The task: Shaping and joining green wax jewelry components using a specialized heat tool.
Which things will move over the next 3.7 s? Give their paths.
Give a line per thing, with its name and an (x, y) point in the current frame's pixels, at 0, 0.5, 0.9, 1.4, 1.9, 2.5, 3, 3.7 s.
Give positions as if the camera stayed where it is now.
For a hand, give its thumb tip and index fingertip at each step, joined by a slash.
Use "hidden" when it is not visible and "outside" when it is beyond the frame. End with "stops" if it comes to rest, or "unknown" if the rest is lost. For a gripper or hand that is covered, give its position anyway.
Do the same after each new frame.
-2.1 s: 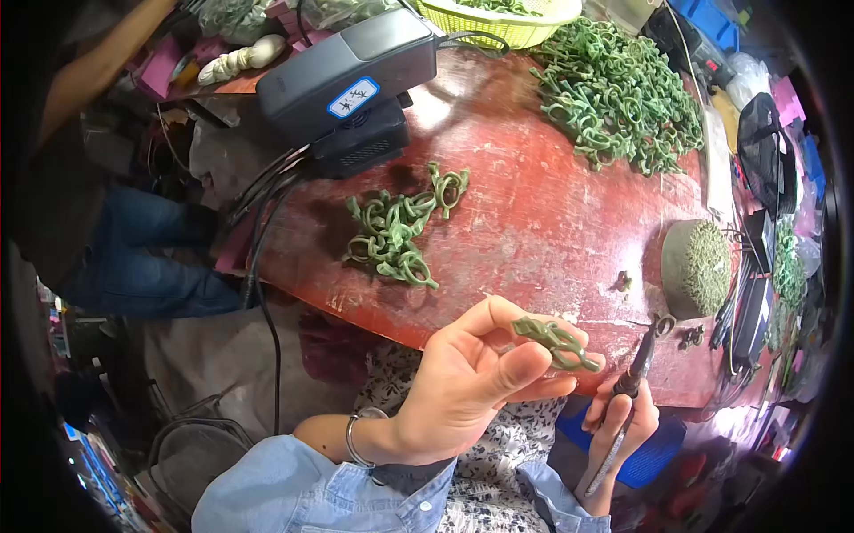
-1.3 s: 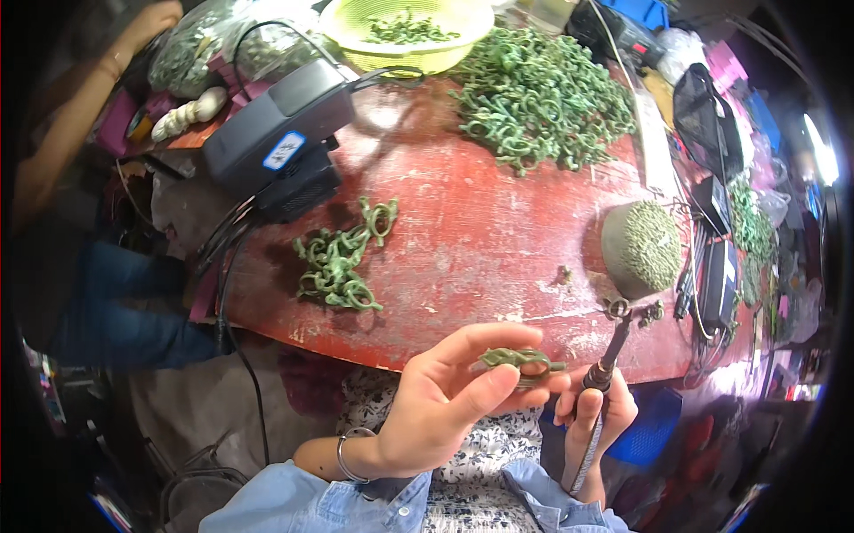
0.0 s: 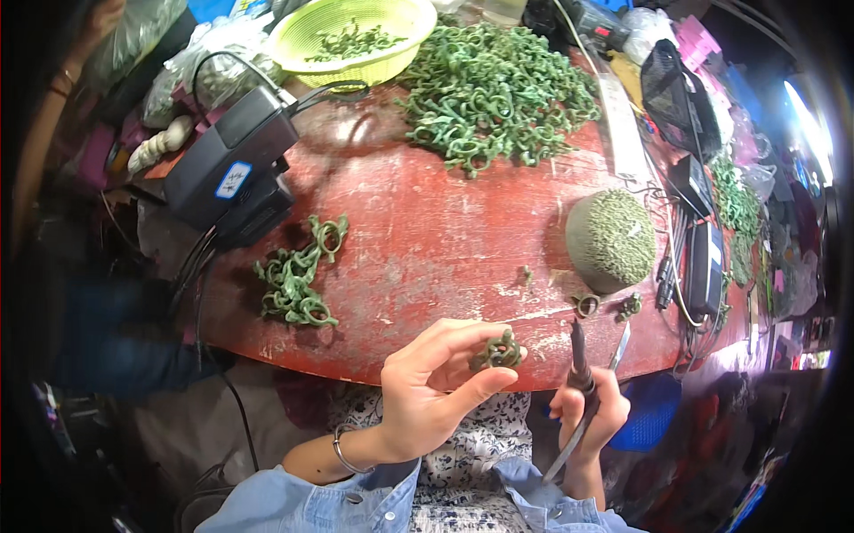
green wax ring: (500, 352) (482, 345) (483, 343) (483, 343) (483, 342) (483, 342) (462, 352) (473, 341)
black soldering-iron heat tool: (580, 380) (545, 389) (542, 387) (542, 386) (542, 387) (545, 386) (613, 337) (608, 327)
flat metal carving blade: (587, 414) (560, 418) (559, 417) (559, 415) (560, 415) (560, 414) (616, 384) (613, 370)
left hand: (503, 370)/(500, 328) (495, 364)/(480, 327) (498, 365)/(479, 327) (496, 368)/(475, 330) (497, 367)/(475, 329) (495, 367)/(474, 326) (482, 363)/(475, 352) (487, 357)/(473, 325)
right hand: (558, 389)/(575, 376) (529, 400)/(541, 388) (516, 401)/(537, 384) (526, 396)/(541, 391) (515, 400)/(537, 386) (518, 399)/(536, 385) (595, 350)/(612, 346) (593, 337)/(615, 330)

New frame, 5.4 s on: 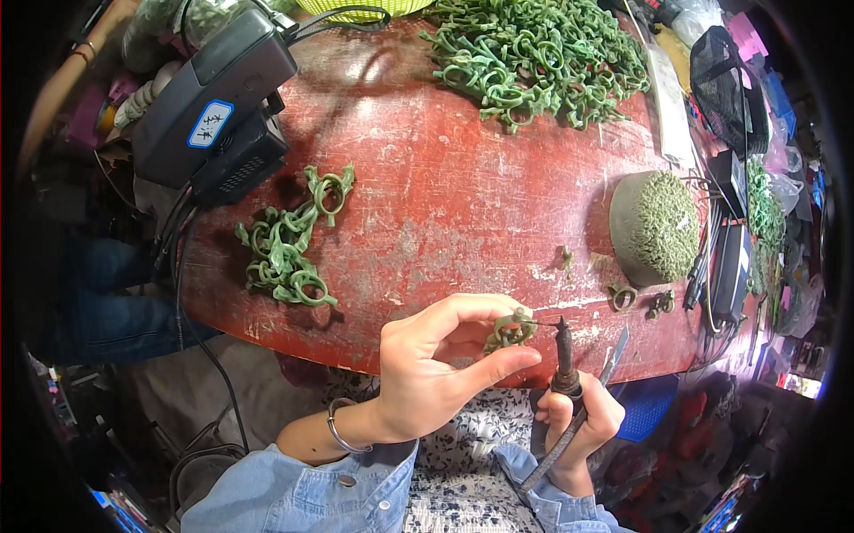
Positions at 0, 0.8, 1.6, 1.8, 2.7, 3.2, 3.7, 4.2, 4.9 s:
black soldering-iron heat tool: hidden (564, 382) (563, 382) (563, 382) (565, 382) (585, 379) (639, 333) (567, 382) (574, 379)
flat metal carving blade: hidden (578, 416) (577, 415) (577, 415) (578, 416) (595, 410) (636, 381) (581, 416) (582, 415)
left hand: (519, 357)/(508, 312) (516, 354)/(504, 312) (519, 354)/(504, 311) (518, 351)/(502, 311) (519, 352)/(504, 309) (518, 347)/(504, 308) (495, 332)/(503, 301) stops

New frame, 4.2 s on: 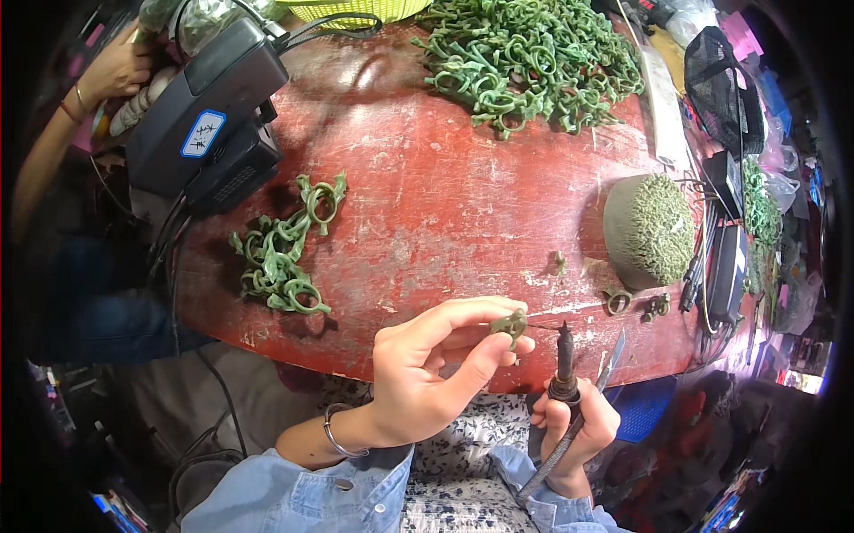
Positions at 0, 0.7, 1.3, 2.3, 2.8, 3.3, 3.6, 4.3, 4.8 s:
green wax ring: (511, 325) (515, 326) (463, 322) (391, 360) (464, 479) (476, 476) (474, 485) (473, 504) (474, 503)
green wax ring: hidden hidden hidden (470, 283) (523, 423) (527, 422) (532, 432) (536, 458) (540, 460)
black soldering-iron heat tool: (564, 388) (571, 386) (638, 293) (593, 290) (644, 435) (614, 359) (660, 388) (692, 467) (694, 473)
flat metal carving blade: (578, 422) (580, 421) (636, 366) (600, 367) (618, 468) (623, 403) (630, 402) (621, 450) (615, 455)
left hand: (496, 337)/(507, 310) (492, 336)/(507, 316) (448, 306)/(472, 294) (394, 337)/(421, 298) (508, 503)/(526, 360) (528, 475)/(545, 369) (522, 491)/(550, 382) (512, 512)/(558, 408) (515, 505)/(560, 412)
right hand: (557, 393)/(560, 387) (554, 391)/(560, 386) (588, 301)/(595, 298) (536, 310)/(524, 295) (585, 466)/(564, 430) (585, 385)/(567, 395) (625, 398)/(600, 363) (649, 477)/(619, 435) (641, 484)/(613, 446)

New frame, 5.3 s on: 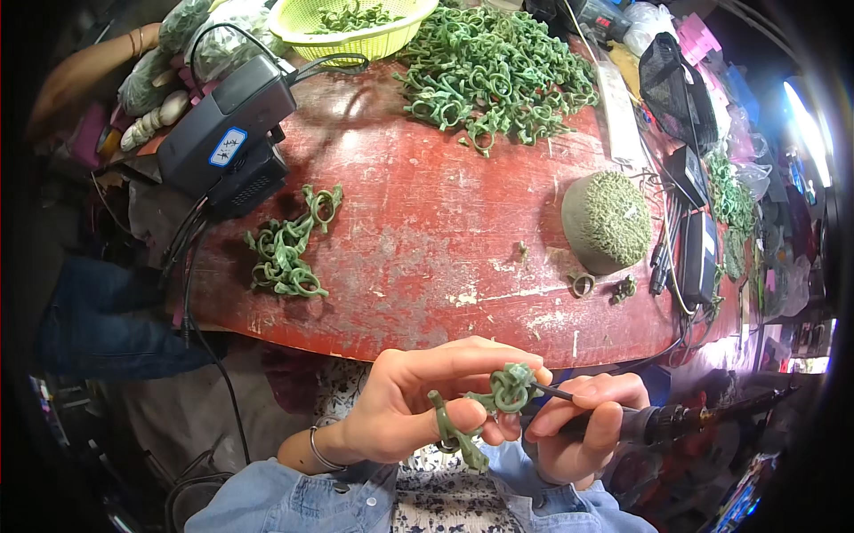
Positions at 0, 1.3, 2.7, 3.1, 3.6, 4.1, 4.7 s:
green wax ring: (455, 434) (449, 430) (466, 421) (471, 417) (476, 406) (467, 405) (464, 393)
green wax ring: (508, 388) (501, 379) (493, 377) (492, 373) (495, 366) stops
black soldering-iron heat tool: (659, 424) (645, 432) (631, 440) (630, 436) (628, 419) stops
flat metal carving blade: (580, 400) (574, 395) (600, 418) (602, 412) (597, 396) (581, 378) (582, 387)
left hand: (487, 409)/(529, 365) (480, 402)/(523, 351) (489, 394)/(512, 361) (499, 392)/(504, 360) (497, 377)/(508, 352) (489, 361)/(515, 353) (480, 337)/(520, 355)
right hand: (611, 422)/(585, 394) (602, 424)/(586, 391) (559, 417)/(567, 388) (556, 413)/(563, 385) (557, 398)/(560, 371) (566, 387)/(572, 361) (568, 399)/(569, 371)

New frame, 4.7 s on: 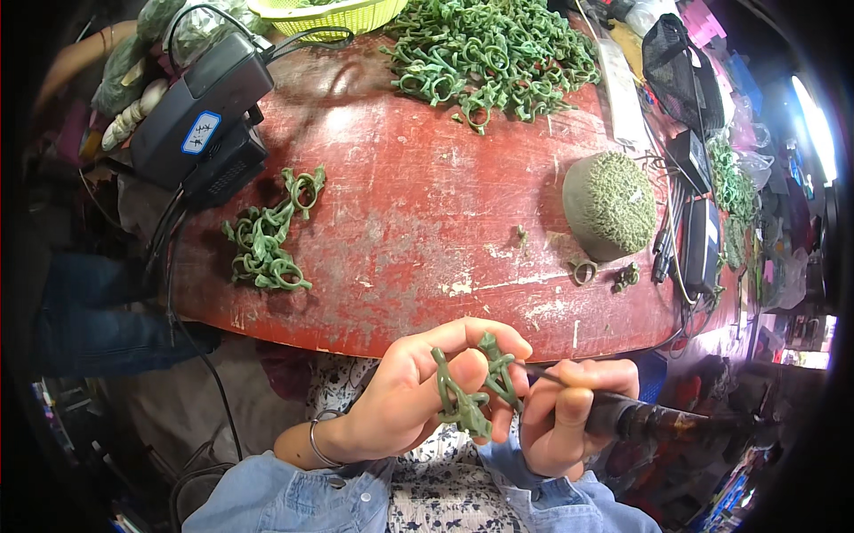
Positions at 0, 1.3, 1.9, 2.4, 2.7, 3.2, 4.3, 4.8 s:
green wax ring: (458, 397) (450, 422) (451, 445) (433, 494) (424, 531) (426, 532) (440, 420) (439, 426)
green wax ring: (498, 370) (505, 383) (509, 413) (498, 480) (485, 525) (475, 530) (480, 399) (503, 392)
black soldering-iron heat tool: (636, 421) (645, 438) (644, 464) (628, 528) outside outside (631, 436) (642, 422)
flat metal carving blade: (584, 388) (608, 410) (612, 436) (608, 499) (574, 514) (556, 513) (551, 388) (570, 383)
left hand: (475, 341)/(518, 351) (481, 389)/(531, 344) (467, 419)/(542, 368) (456, 494)/(535, 422) outside/(529, 461) outside/(516, 469) (450, 376)/(510, 361) (473, 383)/(530, 345)
right hand: (570, 402)/(571, 370) (588, 407)/(584, 375) (592, 446)/(588, 403) (584, 508)/(597, 465) (574, 532)/(584, 493) (552, 525)/(560, 504) (571, 411)/(569, 377) (591, 408)/(580, 376)

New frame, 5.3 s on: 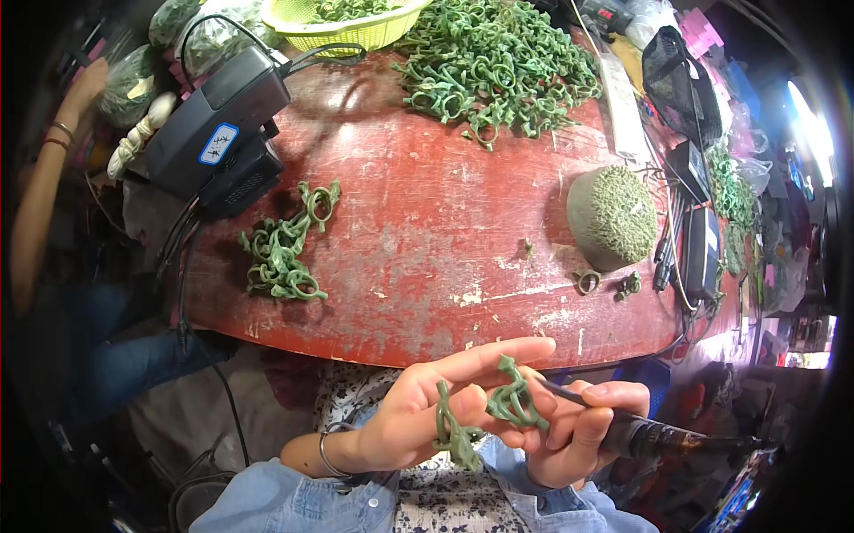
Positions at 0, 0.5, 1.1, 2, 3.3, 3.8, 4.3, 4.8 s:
green wax ring: (454, 430) (464, 431) (475, 430) (488, 391) (501, 383) (500, 398) (494, 432) (503, 414)
green wax ring: (515, 396) (521, 393) (524, 380) (498, 350) (518, 343) (520, 350) (529, 384) (526, 372)
black soldering-iron heat tool: (649, 438) (644, 437) (647, 431) (648, 387) (628, 410) (661, 404) (708, 380) (656, 415)
flat metal carving blade: (600, 408) (611, 414) (607, 403) (611, 366) (615, 384) (622, 376) (668, 365) (644, 389)
left hand: (479, 386)/(535, 346) (488, 397)/(535, 338) (502, 402)/(533, 328) (511, 390)/(501, 318) (516, 382)/(527, 313) (529, 400)/(531, 322) (531, 443)/(543, 364) (536, 416)/(537, 342)
right hand: (597, 419)/(592, 385) (596, 424)/(587, 391) (607, 412)/(589, 389) (605, 360)/(584, 346) (580, 366)/(566, 354) (619, 372)/(593, 358) (685, 359)/(641, 357) (617, 386)/(585, 377)

